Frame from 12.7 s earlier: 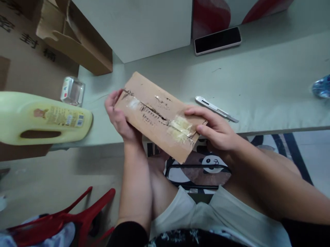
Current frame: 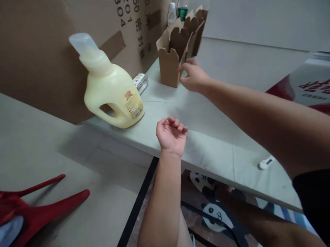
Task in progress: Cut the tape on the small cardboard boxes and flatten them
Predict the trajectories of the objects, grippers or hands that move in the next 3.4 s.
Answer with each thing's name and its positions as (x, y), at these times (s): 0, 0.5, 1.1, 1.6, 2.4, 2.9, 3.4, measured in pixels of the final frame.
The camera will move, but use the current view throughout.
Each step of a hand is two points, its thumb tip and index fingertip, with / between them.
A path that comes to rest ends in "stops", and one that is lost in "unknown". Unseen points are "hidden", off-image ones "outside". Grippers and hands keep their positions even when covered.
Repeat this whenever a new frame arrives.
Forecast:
small cardboard box with torn corrugated flaps: (173, 58) (173, 69) hidden outside outside outside outside
left hand: (165, 118)/(172, 121) (158, 119)/(167, 122) (195, 114)/(203, 110) (217, 117)/(228, 128) (234, 126)/(236, 120) (233, 128)/(240, 122) (229, 128)/(234, 124)
right hand: (182, 81)/(178, 74) (185, 82)/(180, 78) (323, 180)/(326, 183) (326, 173)/outside (317, 175)/(293, 162) (311, 175)/(294, 164) (321, 210)/(299, 174)

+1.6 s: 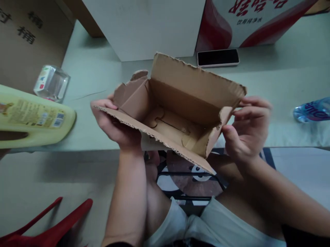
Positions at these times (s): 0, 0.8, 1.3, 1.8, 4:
left hand: (99, 105)/(115, 115) (134, 106)/(134, 98) (138, 108)/(141, 98) (136, 109)/(141, 103) unknown
right hand: (222, 126)/(234, 116) (217, 130)/(205, 122) (211, 133)/(202, 125) (208, 169)/(202, 135) (210, 125)/(231, 94)

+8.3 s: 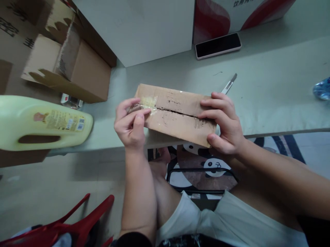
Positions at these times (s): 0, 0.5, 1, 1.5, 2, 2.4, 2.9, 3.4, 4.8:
white utility knife: (228, 86) (228, 86) (228, 85) (239, 77) (224, 92) (205, 113) (196, 128) (197, 130) hidden
small cardboard box with torn corrugated flaps: (177, 114) (177, 114) (178, 115) (178, 114) (191, 118) (192, 118) (192, 115) (193, 115) (191, 117)
left hand: (141, 113)/(149, 108) (146, 109)/(136, 96) (146, 110)/(140, 99) (147, 109)/(142, 99) (161, 111)/(158, 99) (162, 111)/(158, 98) (162, 110)/(159, 99) (162, 110)/(160, 99) (158, 110)/(147, 96)
right hand: (205, 140)/(197, 120) (204, 140)/(196, 120) (215, 105)/(217, 100) (237, 86)/(242, 71) unknown

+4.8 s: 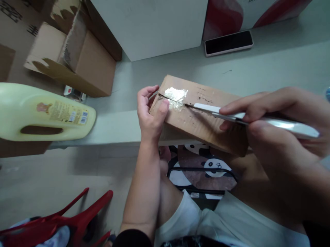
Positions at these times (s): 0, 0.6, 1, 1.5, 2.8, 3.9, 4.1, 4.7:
white utility knife: hidden (263, 109) (261, 113) hidden hidden (239, 82) (239, 82) hidden
small cardboard box with torn corrugated flaps: (201, 113) (200, 115) (199, 115) (196, 113) (199, 99) (189, 80) (188, 83) (192, 92)
left hand: (168, 104)/(156, 90) (169, 105)/(162, 106) (176, 107)/(165, 105) (154, 110)/(150, 100) (139, 108)/(132, 103) (138, 100)/(150, 91) (132, 102)/(145, 87) (160, 108)/(150, 97)

